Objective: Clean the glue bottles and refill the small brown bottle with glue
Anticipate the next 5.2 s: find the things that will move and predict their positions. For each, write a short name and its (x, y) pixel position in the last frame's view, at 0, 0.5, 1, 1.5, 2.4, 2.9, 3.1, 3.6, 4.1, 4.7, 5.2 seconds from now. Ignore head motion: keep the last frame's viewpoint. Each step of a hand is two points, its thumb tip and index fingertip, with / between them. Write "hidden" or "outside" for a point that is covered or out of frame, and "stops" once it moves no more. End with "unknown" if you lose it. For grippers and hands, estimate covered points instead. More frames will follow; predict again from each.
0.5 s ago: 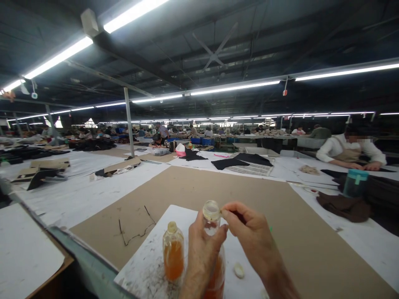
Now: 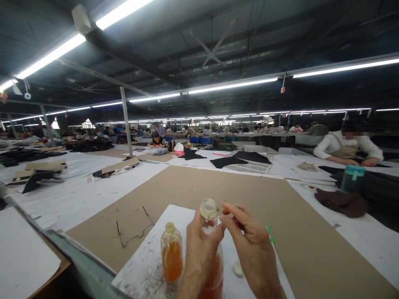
left hand: (222, 219)/(217, 216) (221, 222)/(216, 217) (225, 222)/(219, 218) (223, 224)/(218, 222) (220, 219)/(216, 216) (225, 226)/(221, 229) (226, 228)/(222, 229) (226, 226)/(222, 225) (225, 222)/(218, 218) (225, 226)/(220, 219) (220, 221)/(213, 221)
right hand: (227, 216)/(221, 208) (224, 212)/(217, 222) (222, 207)/(222, 219) (239, 212)/(233, 203) (221, 212)/(216, 219) (224, 213)/(224, 220) (226, 215)/(224, 221) (229, 215)/(227, 221) (226, 208)/(221, 212) (224, 205)/(221, 213) (230, 211)/(229, 217)

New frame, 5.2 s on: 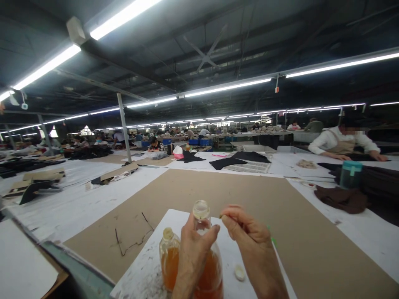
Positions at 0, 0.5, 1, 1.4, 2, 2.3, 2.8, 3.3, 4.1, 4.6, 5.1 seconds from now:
left hand: (216, 224)/(210, 224) (219, 221)/(213, 218) (215, 221)/(209, 222) (217, 222)/(211, 222) (216, 218)/(210, 216) (219, 218)/(211, 217) (220, 221)/(213, 219) (219, 220)/(211, 219) (217, 220)/(212, 216) (219, 221)/(213, 218) (220, 222)/(213, 220)
right hand: (224, 214)/(223, 219) (216, 212)/(210, 213) (238, 214)/(233, 220) (218, 214)/(214, 216) (215, 212)/(206, 213) (217, 209)/(212, 214) (229, 220)/(221, 212) (228, 217)/(222, 217) (220, 211)/(213, 217) (225, 213)/(218, 213) (244, 218)/(256, 200)

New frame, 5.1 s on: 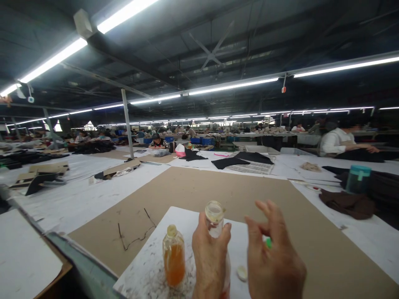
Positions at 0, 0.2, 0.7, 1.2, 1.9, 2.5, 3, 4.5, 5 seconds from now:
right hand: (254, 219)/(267, 202) (241, 216)/(241, 200) (226, 211)/(219, 213) (228, 211)/(229, 224) (234, 227)/(228, 210) (232, 221)/(224, 221) (224, 218)/(223, 228) (235, 216)/(231, 225) (245, 231)/(240, 223)

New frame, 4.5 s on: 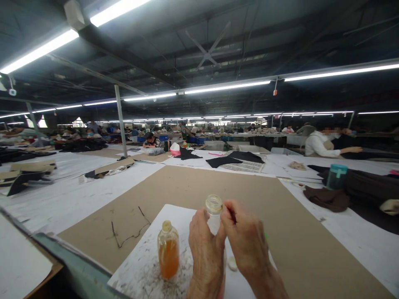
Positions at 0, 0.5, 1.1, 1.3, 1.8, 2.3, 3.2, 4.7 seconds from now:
right hand: (227, 209)/(223, 217) (236, 222)/(231, 216) (229, 214)/(219, 217) (222, 214)/(218, 222) (231, 215)/(229, 214) (226, 210)/(218, 213) (227, 209)/(224, 213) (225, 207)/(221, 211)

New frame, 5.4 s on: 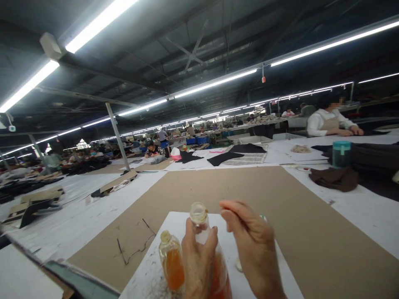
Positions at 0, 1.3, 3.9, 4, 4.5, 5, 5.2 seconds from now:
right hand: (228, 213)/(222, 210) (215, 218)/(210, 222) (203, 222)/(197, 222) (202, 221)/(196, 225) (219, 221)/(217, 223) (207, 216)/(200, 220) (204, 214)/(198, 223)

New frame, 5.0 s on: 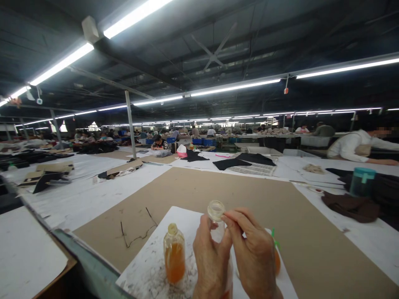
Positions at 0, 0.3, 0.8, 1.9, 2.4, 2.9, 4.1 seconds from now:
right hand: (232, 217)/(224, 220) (226, 214)/(220, 222) (239, 221)/(235, 223) (228, 231)/(222, 218) (236, 229)/(227, 219) unknown

